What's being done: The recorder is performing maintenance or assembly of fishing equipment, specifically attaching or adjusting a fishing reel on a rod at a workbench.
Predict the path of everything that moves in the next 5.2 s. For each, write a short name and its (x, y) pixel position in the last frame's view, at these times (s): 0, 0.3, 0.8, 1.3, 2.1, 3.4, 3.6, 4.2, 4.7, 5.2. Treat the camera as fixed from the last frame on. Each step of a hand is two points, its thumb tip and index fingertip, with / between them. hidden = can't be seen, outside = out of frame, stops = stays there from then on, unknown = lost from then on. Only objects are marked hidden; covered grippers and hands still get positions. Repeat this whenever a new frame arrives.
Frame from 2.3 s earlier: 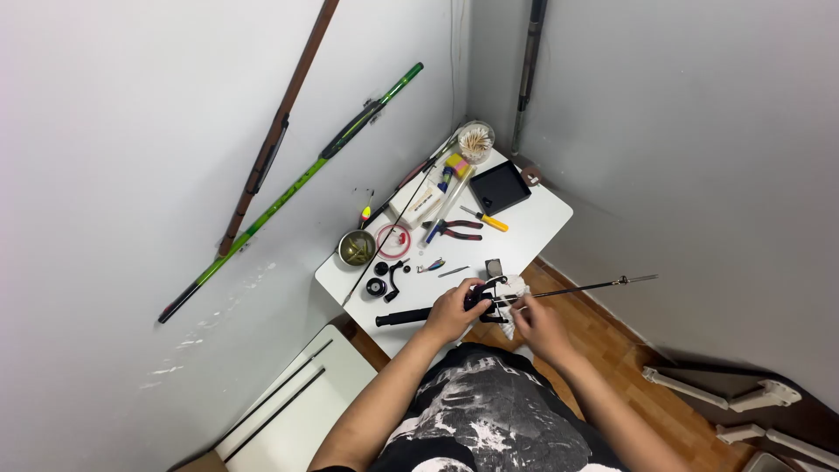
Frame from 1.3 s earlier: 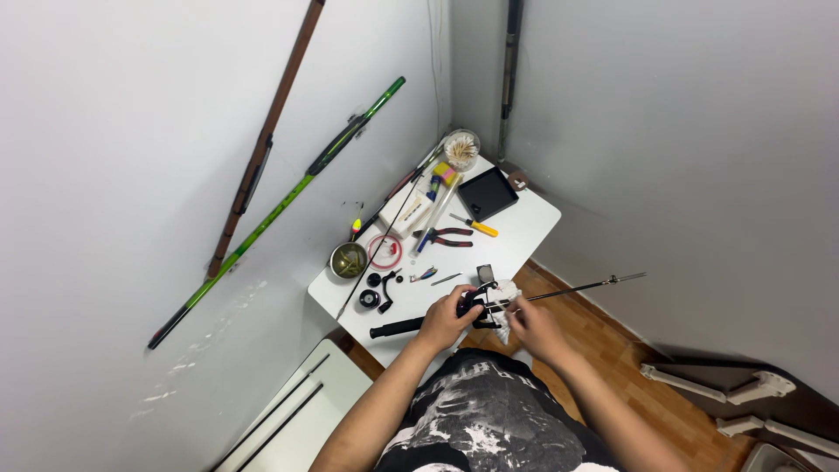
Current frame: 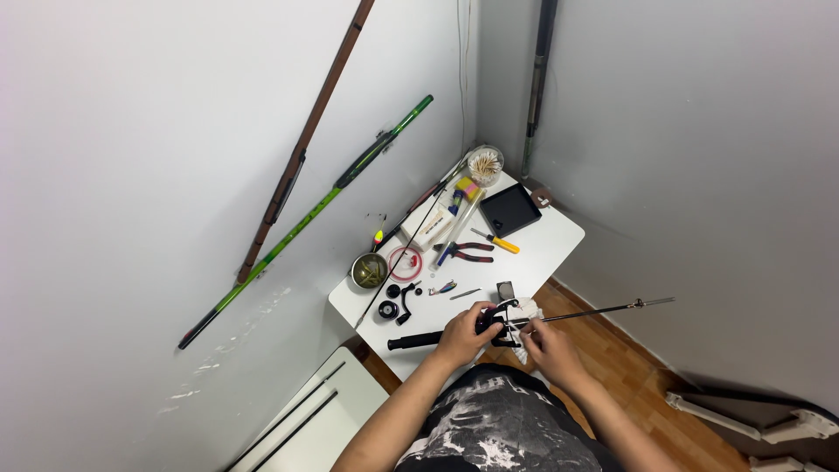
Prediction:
right hand: (522, 337)/(524, 339) (521, 338)/(524, 336) (515, 333)/(520, 335) (517, 333)/(519, 338) (518, 332)/(522, 337) (518, 320)/(519, 323) (520, 322)/(520, 325) (524, 331)/(527, 335) (522, 330)/(526, 335) (522, 322)/(524, 327)

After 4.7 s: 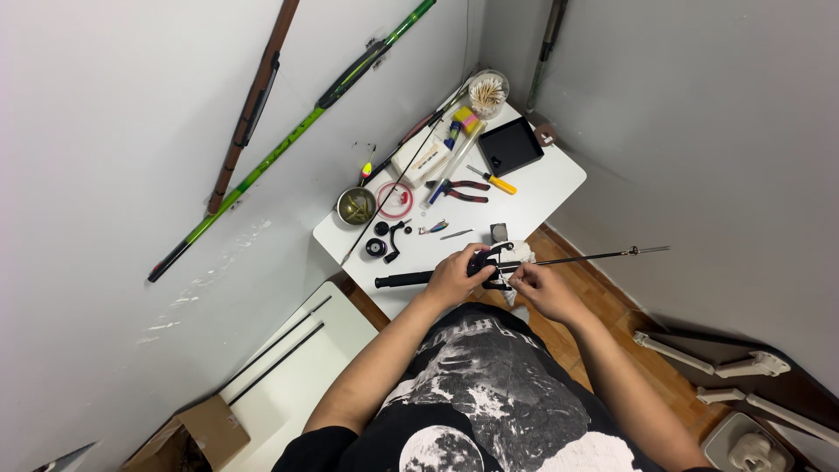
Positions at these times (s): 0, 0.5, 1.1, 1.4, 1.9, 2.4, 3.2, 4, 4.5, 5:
cotton swab: (510, 278) (510, 272) (509, 271) (509, 270) (509, 268) (510, 266) (499, 262) (498, 262) (503, 258) (508, 258)
right hand: (511, 282)/(515, 287) (512, 274)/(513, 279) (511, 273)/(513, 279) (510, 273)/(513, 279) (509, 271)/(512, 276) (511, 270)/(515, 276) (503, 267)/(507, 268) (502, 263)/(504, 267) (507, 260)/(510, 262) (511, 257)/(513, 257)

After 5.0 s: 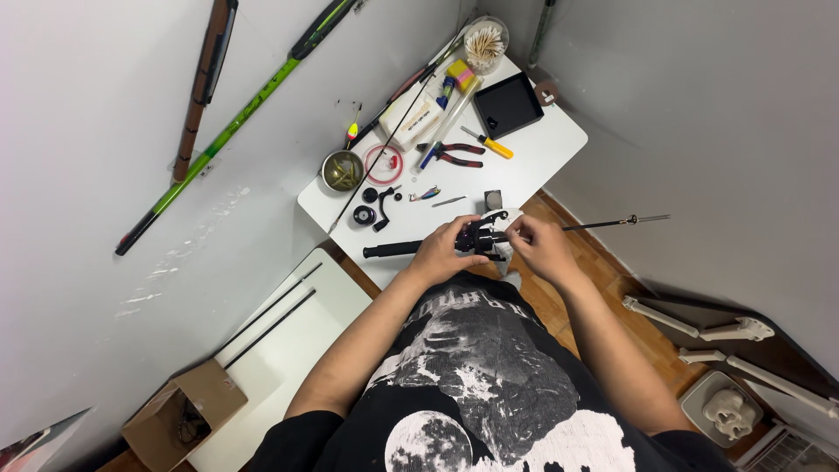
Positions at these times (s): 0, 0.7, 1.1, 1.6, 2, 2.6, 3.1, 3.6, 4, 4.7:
left hand: (488, 263)/(478, 216) (486, 261)/(478, 217) (486, 255)/(475, 217) (484, 262)/(473, 223) (481, 239)/(470, 218) (478, 236)/(469, 230) stops

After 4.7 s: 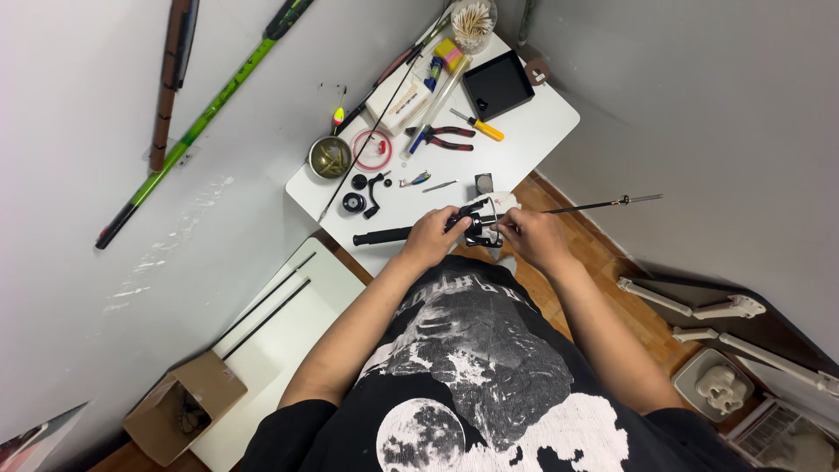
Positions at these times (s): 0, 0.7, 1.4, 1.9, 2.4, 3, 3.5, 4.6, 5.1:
cotton swab: (498, 223) (502, 222) (500, 211) (501, 220) (508, 216) (513, 215) (519, 215) (521, 216) (520, 228)
left hand: (471, 221)/(461, 220) (469, 219)/(460, 219) (471, 223)/(462, 218) (470, 223)/(461, 218) (468, 223)/(460, 216) (469, 223)/(460, 216) (470, 224)/(461, 214) (468, 222)/(460, 202) (463, 235)/(458, 207)
right hand: (497, 229)/(502, 226) (503, 222)/(505, 224) (499, 212)/(504, 216) (499, 219)/(503, 221) (505, 217)/(512, 220) (511, 212)/(517, 215) (523, 209)/(527, 215) (525, 219)/(525, 223) (520, 227)/(521, 226)

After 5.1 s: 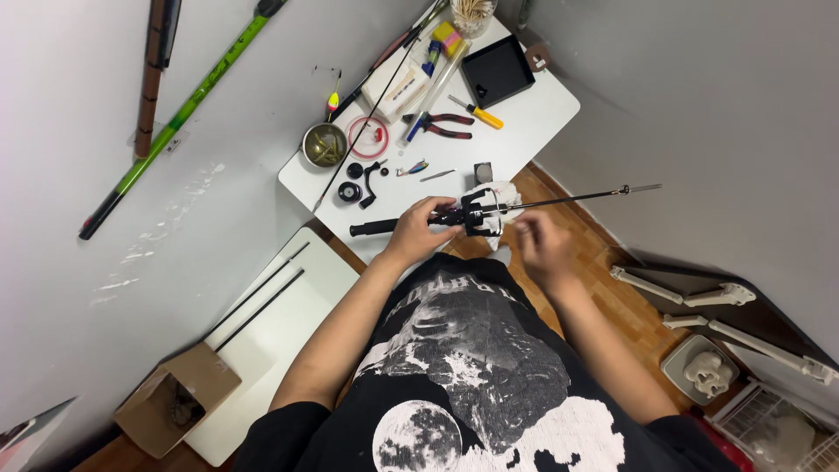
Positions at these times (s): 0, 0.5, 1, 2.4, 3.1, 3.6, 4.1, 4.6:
black fishing rod with spinning reel: (476, 214) (483, 212) (488, 211) (494, 210) (472, 208) stops
cotton swab: (516, 223) (495, 223) (484, 227) (467, 218) (438, 230) (435, 227) (428, 224) (427, 225)
left hand: (459, 230)/(454, 201) (461, 228)/(462, 205) (464, 228)/(469, 205) (464, 223)/(463, 221) (441, 224)/(443, 224) (440, 226)/(439, 228) (436, 223)/(437, 219) (436, 223)/(434, 223)
right hand: (517, 222)/(518, 221) (489, 228)/(491, 217) (482, 232)/(486, 230) (478, 225)/(474, 221) (467, 218)/(465, 192) (463, 222)/(459, 203) stops

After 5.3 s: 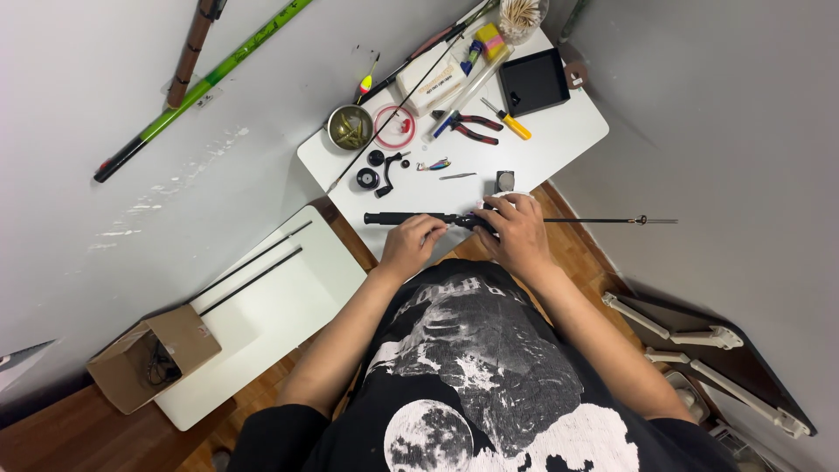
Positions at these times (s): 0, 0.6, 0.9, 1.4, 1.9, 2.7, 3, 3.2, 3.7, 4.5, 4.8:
cotton swab: (438, 232) (436, 235) (449, 240) (460, 239) (467, 253) (467, 251) (464, 250) (463, 250) stops
left hand: (445, 230)/(443, 227) (449, 231)/(446, 230) (456, 241)/(454, 238) (463, 241)/(461, 240) stops

